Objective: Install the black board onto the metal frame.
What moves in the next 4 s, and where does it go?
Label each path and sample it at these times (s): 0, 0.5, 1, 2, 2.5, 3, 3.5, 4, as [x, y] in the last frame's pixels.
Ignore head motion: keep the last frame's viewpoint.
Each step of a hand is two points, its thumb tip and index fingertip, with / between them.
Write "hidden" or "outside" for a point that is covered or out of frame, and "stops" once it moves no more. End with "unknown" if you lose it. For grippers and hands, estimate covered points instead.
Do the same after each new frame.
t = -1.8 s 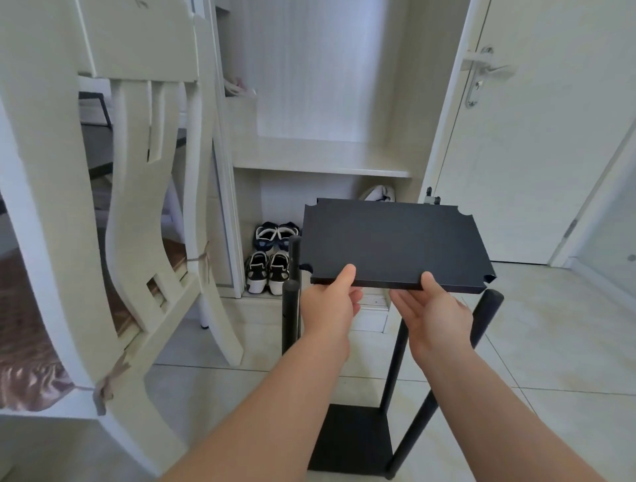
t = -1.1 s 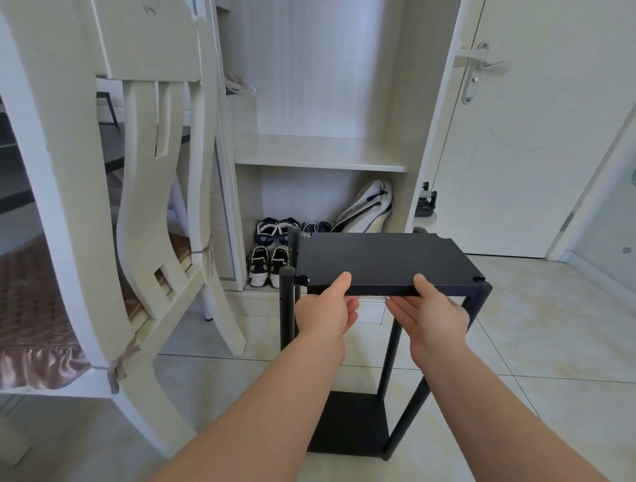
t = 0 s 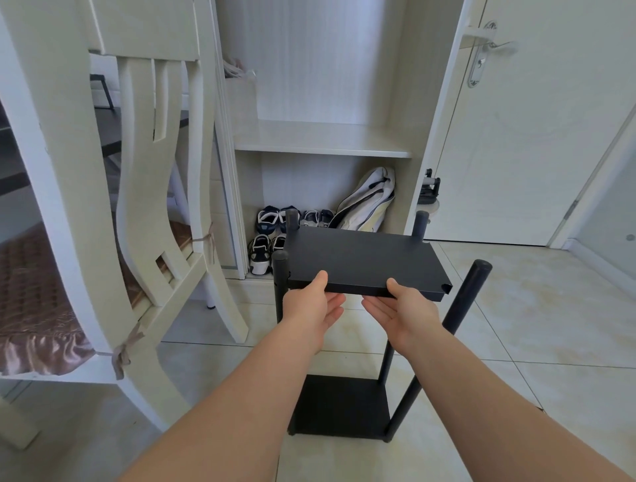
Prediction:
black shelf board: [363, 260] [363, 270] [359, 268] [360, 297] [353, 325] [351, 331] stops
black four-post metal frame: [387, 358] [387, 358] [387, 358] [387, 358] [387, 358] [387, 358] [321, 374] [328, 370]
left hand: [326, 274]/[326, 283] [336, 287]/[331, 297] [335, 288]/[328, 297] [334, 321]/[331, 323] [325, 343]/[321, 351] [329, 351]/[326, 357] [310, 339]/[285, 335] [297, 330]/[291, 330]
right hand: [383, 285]/[382, 287] [382, 291]/[381, 295] [394, 290]/[391, 297] [390, 322]/[391, 328] [381, 346]/[382, 352] [377, 355]/[375, 360] stops

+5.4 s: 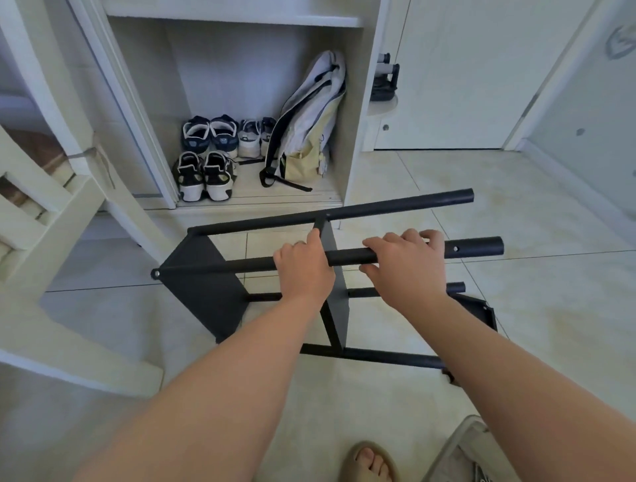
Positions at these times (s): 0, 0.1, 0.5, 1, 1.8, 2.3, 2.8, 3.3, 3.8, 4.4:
black shelf board: [336, 293] [339, 299] [347, 294] [326, 307] [326, 288] [324, 286] [318, 287] [319, 293] [318, 319] [321, 291]
black four-post metal frame: [340, 257] [344, 259] [350, 283] [315, 297] [303, 310] [304, 311] [299, 315] [300, 311] [331, 299] [271, 291]
left hand: [323, 257]/[314, 227] [329, 258]/[323, 228] [357, 260]/[339, 264] [335, 280]/[323, 285] [333, 292]/[326, 297] [329, 293]/[326, 303] [322, 294]/[320, 295] [323, 279]/[322, 287] [334, 280]/[317, 262] [441, 398]/[430, 385]
right hand: [362, 254]/[366, 243] [370, 257]/[374, 249] [399, 285]/[401, 276] [379, 288]/[379, 279] [367, 306]/[373, 307] [367, 302]/[372, 303] [358, 303]/[363, 304] [360, 299]/[362, 297] [385, 314]/[388, 287] [498, 392]/[498, 382]

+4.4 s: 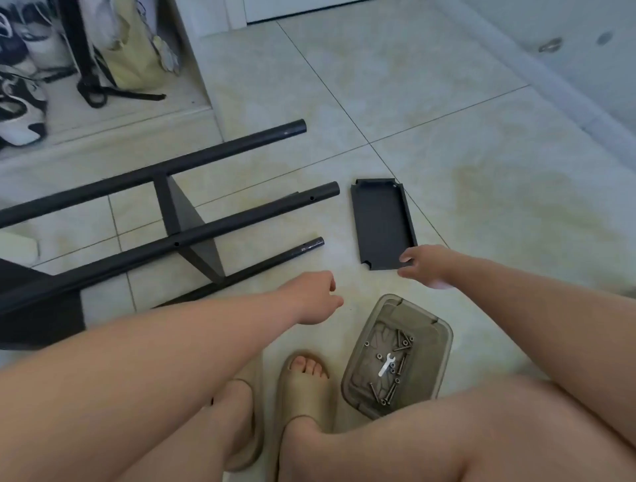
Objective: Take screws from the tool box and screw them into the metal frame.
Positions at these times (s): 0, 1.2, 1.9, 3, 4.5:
black four-post metal frame: [144, 253] [144, 253] [144, 253] [144, 253] [163, 255]
translucent plastic tool box: [397, 356] [405, 299] [412, 296] [402, 308] [402, 308]
silver screw: hidden hidden hidden [255, 227] [177, 250]
left hand: [341, 296]/[333, 286] [357, 294]/[355, 292] [358, 295]/[360, 293] [191, 237]/[198, 245] [176, 219]/[174, 243]
right hand: [399, 268]/[401, 258] [415, 272]/[411, 267] [366, 303]/[361, 297] [240, 243]/[246, 243] [178, 252]/[176, 255]

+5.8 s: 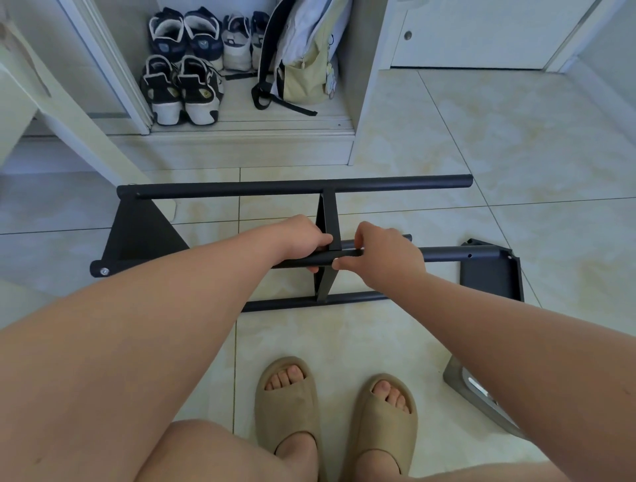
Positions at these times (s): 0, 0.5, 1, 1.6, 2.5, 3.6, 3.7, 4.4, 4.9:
black shelf board: [329, 237] [326, 240] [326, 240] [326, 240] [326, 240] [326, 240] [326, 240] [335, 260] [341, 279]
black four-post metal frame: [296, 260] [277, 254] [277, 254] [277, 254] [277, 254] [294, 258] [297, 258] [297, 289] [303, 313]
translucent plastic tool box: [480, 393] [480, 393] [480, 393] [512, 395] [496, 388] stops
left hand: [327, 236]/[320, 254] [400, 224]/[398, 228] [480, 339]/[468, 328] [466, 370]/[465, 364] [429, 271]/[412, 285] [272, 213]/[289, 208] [286, 229]/[303, 223] [319, 282]/[337, 283] [321, 302]/[340, 302]
right hand: [333, 257]/[363, 248] [431, 302]/[428, 268] [528, 373]/[504, 341] [495, 385]/[483, 369] [477, 297]/[479, 294] [335, 265]/[349, 252] [333, 262]/[347, 258] [330, 298]/[361, 299] [341, 324]/[344, 233]

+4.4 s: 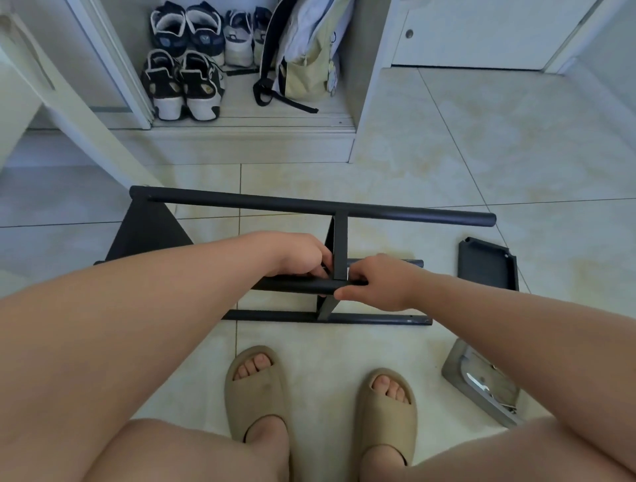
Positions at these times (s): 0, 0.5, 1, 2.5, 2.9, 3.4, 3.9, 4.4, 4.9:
black shelf board: [336, 256] [341, 275] stops
black four-post metal frame: [298, 284] [304, 308] stops
left hand: [320, 278]/[338, 279] [323, 297]/[341, 297] [325, 297]/[340, 297] [336, 302]/[345, 305] stops
right hand: [331, 293]/[361, 295] [343, 318]/[346, 229] [342, 316]/[335, 224] stops

